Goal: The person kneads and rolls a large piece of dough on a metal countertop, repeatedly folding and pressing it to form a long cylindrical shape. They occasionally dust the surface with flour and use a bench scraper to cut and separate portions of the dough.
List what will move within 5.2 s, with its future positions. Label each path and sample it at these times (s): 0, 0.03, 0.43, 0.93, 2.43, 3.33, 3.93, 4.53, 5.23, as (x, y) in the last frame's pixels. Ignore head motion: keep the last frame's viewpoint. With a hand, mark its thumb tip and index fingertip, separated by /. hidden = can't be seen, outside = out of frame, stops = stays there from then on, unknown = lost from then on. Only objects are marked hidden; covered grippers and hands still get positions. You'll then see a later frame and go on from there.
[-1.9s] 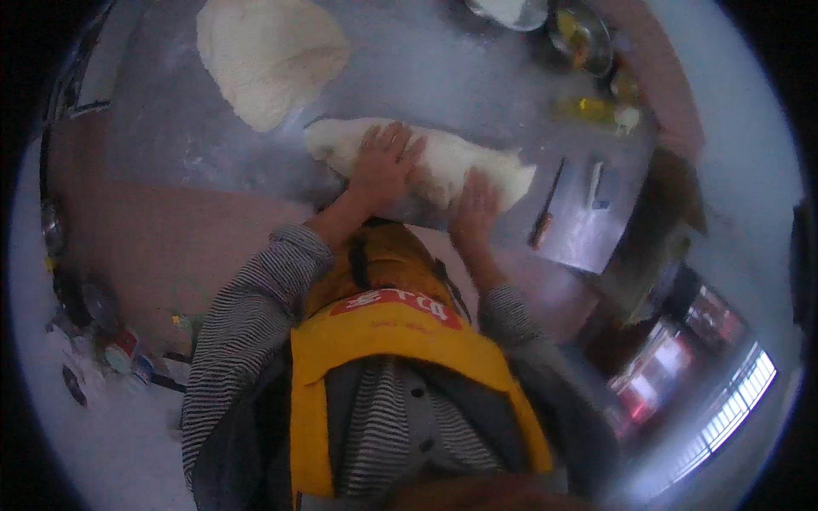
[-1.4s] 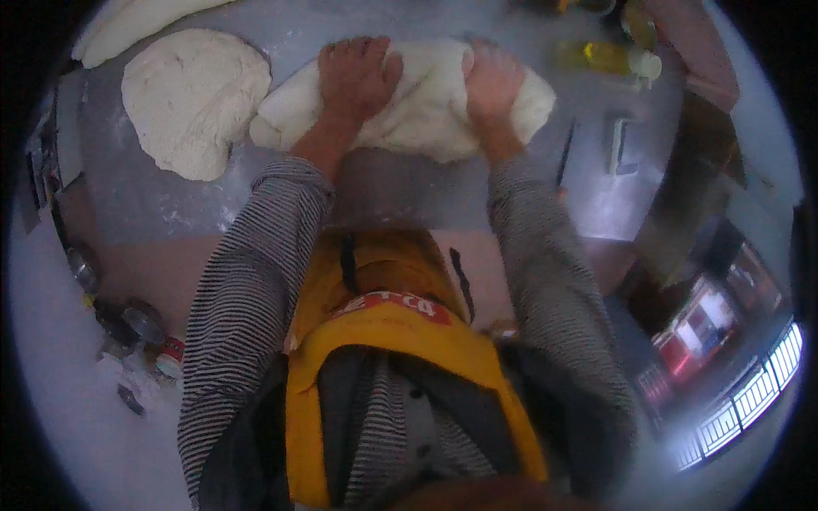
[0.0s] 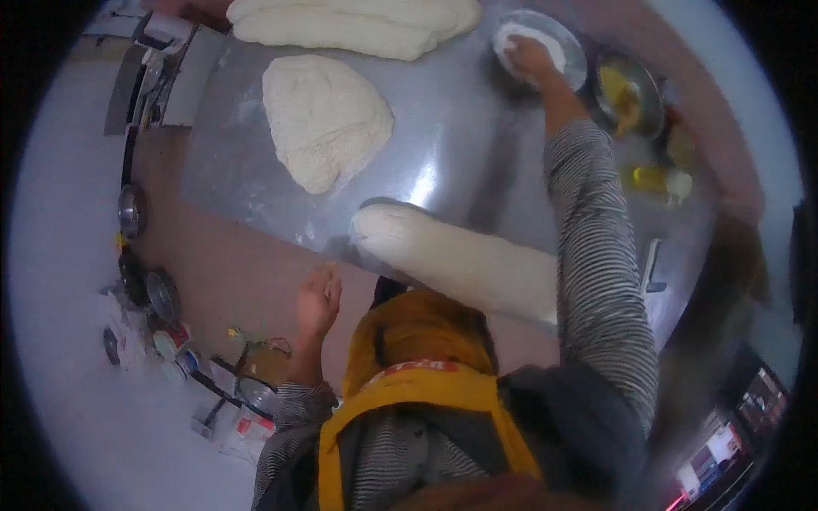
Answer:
large log-shaped piece of dough: (463, 261) (463, 261) (463, 261) (463, 261) (491, 178) (463, 180) (455, 221) (460, 209) (471, 179)
left hand: (334, 280)/(332, 267) (331, 285)/(329, 273) (349, 267)/(349, 255) (346, 275)/(348, 260) (496, 148)/(489, 129) (436, 136)/(429, 138) (400, 221)/(400, 206) (400, 259)/(401, 246) (466, 144)/(456, 137)
right hand: (501, 50)/(499, 41) (496, 51)/(493, 42) (575, 119)/(568, 111) (506, 181)/(501, 175) (545, 152)/(552, 150) (476, 135)/(485, 126) (410, 212)/(411, 188) (479, 178)/(486, 171) (479, 141)/(485, 133)

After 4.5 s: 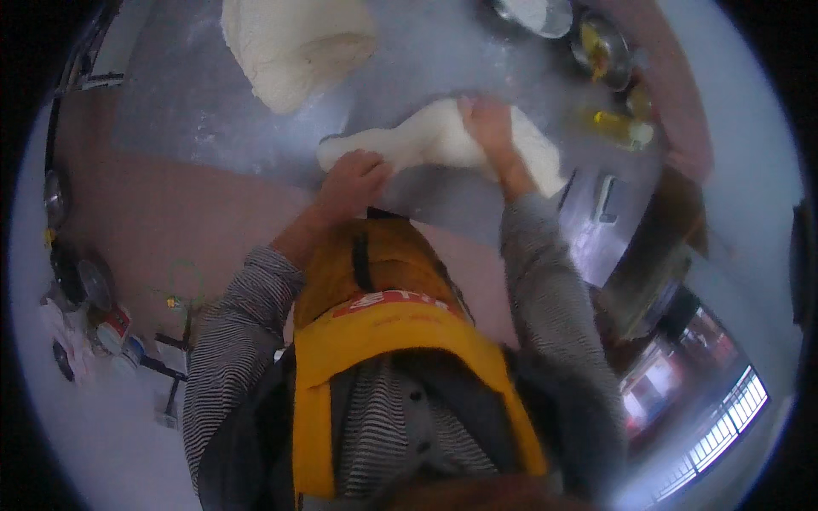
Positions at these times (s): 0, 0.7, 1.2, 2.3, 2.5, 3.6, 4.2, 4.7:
large log-shaped piece of dough: (445, 135) (463, 105) (480, 160) (497, 121) (487, 128) (468, 152) (466, 143) (470, 123)
left hand: (383, 183)/(385, 168) (458, 72)/(448, 64) (442, 164)/(443, 143) (391, 136)/(380, 107) (381, 132)/(382, 119) (444, 138)/(438, 111) (433, 119)/(431, 99) (474, 72)/(457, 68)
right hand: (463, 107)/(469, 101) (467, 72)/(473, 65) (499, 195)/(511, 178) (555, 154)/(557, 145) (539, 139)/(552, 123) (531, 127)/(545, 122) (490, 143)/(502, 132) (517, 110)/(514, 106)

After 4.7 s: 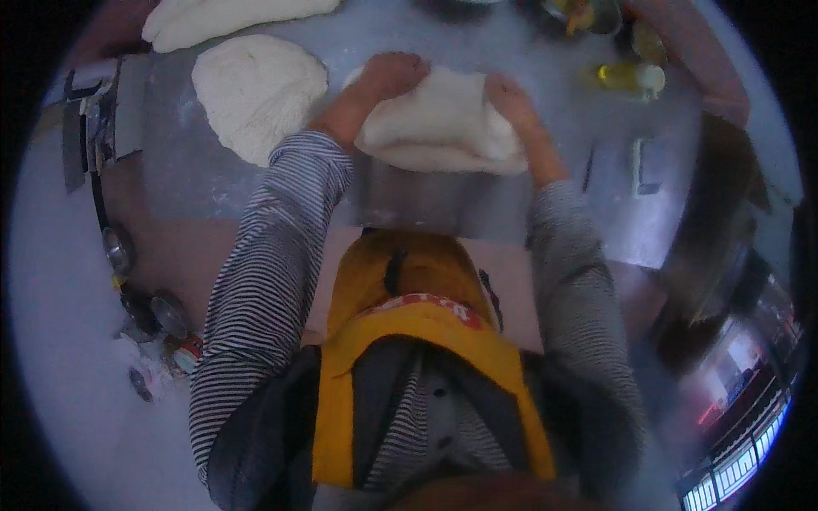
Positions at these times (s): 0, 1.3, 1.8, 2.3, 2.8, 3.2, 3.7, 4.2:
large log-shaped piece of dough: (437, 120) (421, 134) (426, 185) (425, 140) (421, 167) (435, 156) (440, 86) (441, 116)
left hand: (426, 67)/(413, 68) (402, 107)/(396, 96) (410, 214)/(408, 193) (401, 98)/(396, 88) (396, 208)/(391, 190) (422, 169)/(414, 147) (418, 39)/(404, 29) (420, 125)/(410, 119)
right hand: (492, 87)/(491, 83) (418, 68)/(428, 62) (428, 205)/(426, 177) (430, 88)/(435, 80) (471, 166)/(476, 146) (479, 176)/(493, 145) (492, 51)/(499, 44) (491, 99)/(501, 100)

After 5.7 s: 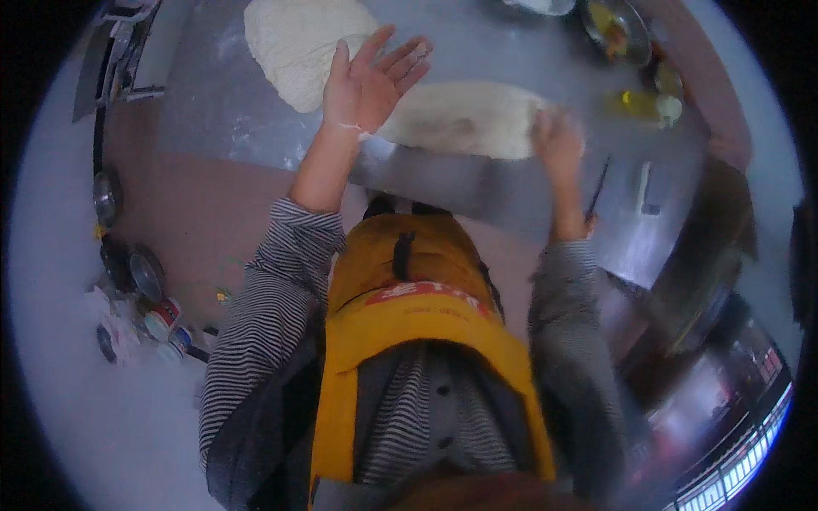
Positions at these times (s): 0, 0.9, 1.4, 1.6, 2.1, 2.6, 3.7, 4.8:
large log-shaped piece of dough: (463, 119) (487, 124) (487, 124) (487, 124) (487, 124) (487, 124) (472, 85) (459, 96)
left hand: (340, 40)/(399, 31) (406, 82)/(446, 64) (469, 111)/(474, 71) (414, 42)/(431, 37) (434, 56)/(461, 56) (457, 61)/(486, 64) (476, 48)/(464, 26) (438, 86)/(418, 60)
right hand: (539, 116)/(559, 104) (452, 126)/(467, 99) (469, 110)/(477, 88) (447, 143)/(455, 107) (481, 102)/(474, 82) (508, 88)/(514, 75) (488, 56)/(502, 39) (448, 57)/(453, 48)

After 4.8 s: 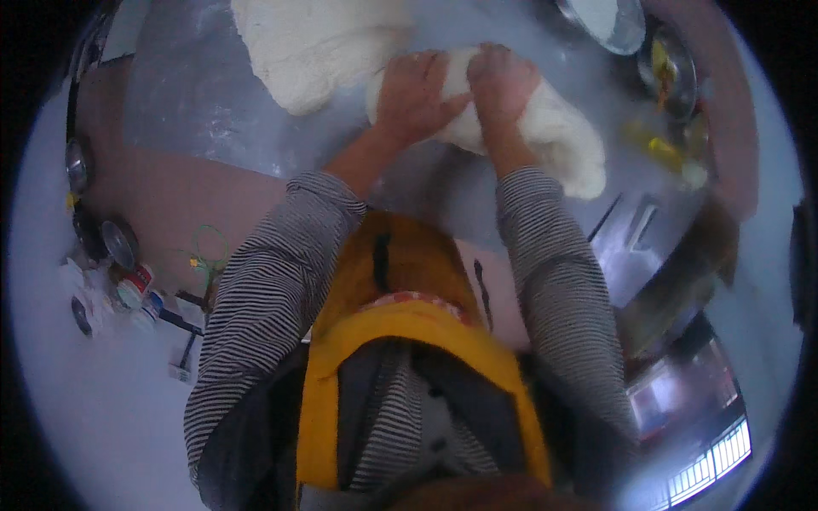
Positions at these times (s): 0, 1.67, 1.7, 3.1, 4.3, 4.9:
large log-shaped piece of dough: (486, 112) (452, 149) (450, 142) (500, 178) (481, 203) (475, 202)
left hand: (463, 95)/(445, 58) (382, 207)/(383, 186) (375, 200)/(374, 178) (366, 125)/(375, 94) (444, 159)/(446, 129) (382, 181)/(379, 155)
right hand: (478, 57)/(486, 46) (397, 148)/(395, 128) (396, 140)/(393, 119) (597, 229)/(608, 224) (595, 190)/(608, 184) outside

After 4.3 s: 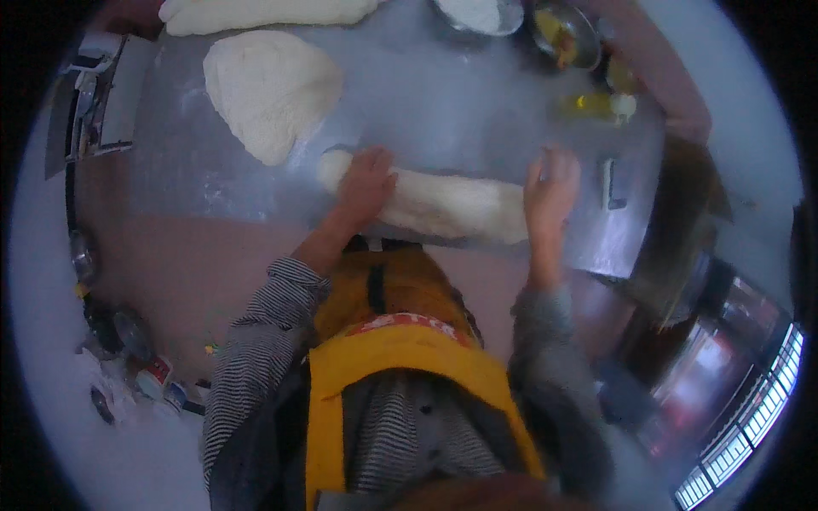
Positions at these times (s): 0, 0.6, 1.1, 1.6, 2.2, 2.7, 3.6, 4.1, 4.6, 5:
large log-shaped piece of dough: (437, 204) (432, 205) (433, 206) (428, 215) (430, 217) (437, 208) (458, 145) (471, 97) (448, 144) (435, 165)
left hand: (397, 178)/(392, 153) (351, 208)/(343, 186) (456, 216)/(458, 186) (445, 236)/(456, 208) (430, 233)/(442, 216) (428, 233)/(438, 209) (389, 190)/(393, 145) (462, 73)/(443, 55) (394, 179)/(397, 161) (400, 154)/(396, 138)
right hand: (532, 158)/(541, 148) (454, 12)/(451, 7) (571, 145)/(565, 140) (446, 132)/(444, 126) (522, 177)/(519, 170) (473, 224)/(485, 201) (478, 188)/(496, 163) (487, 102)/(503, 88) (486, 154)/(491, 147) (410, 156)/(418, 134)

